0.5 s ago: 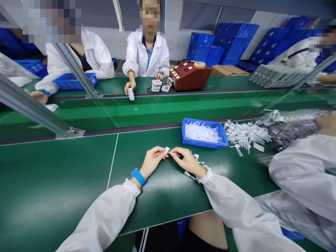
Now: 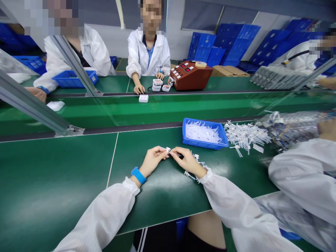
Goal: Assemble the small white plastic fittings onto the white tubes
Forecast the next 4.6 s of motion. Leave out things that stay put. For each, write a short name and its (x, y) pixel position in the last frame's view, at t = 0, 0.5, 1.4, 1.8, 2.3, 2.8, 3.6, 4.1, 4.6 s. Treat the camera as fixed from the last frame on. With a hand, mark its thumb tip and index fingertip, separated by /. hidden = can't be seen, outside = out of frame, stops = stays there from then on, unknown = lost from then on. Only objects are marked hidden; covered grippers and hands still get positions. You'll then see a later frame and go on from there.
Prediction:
right hand: (172, 154)/(170, 157) (171, 153)/(170, 156) (171, 153)/(172, 158) (171, 154)/(172, 159) (171, 153)/(172, 159) (171, 154)/(172, 159) (171, 155)/(171, 161) stops

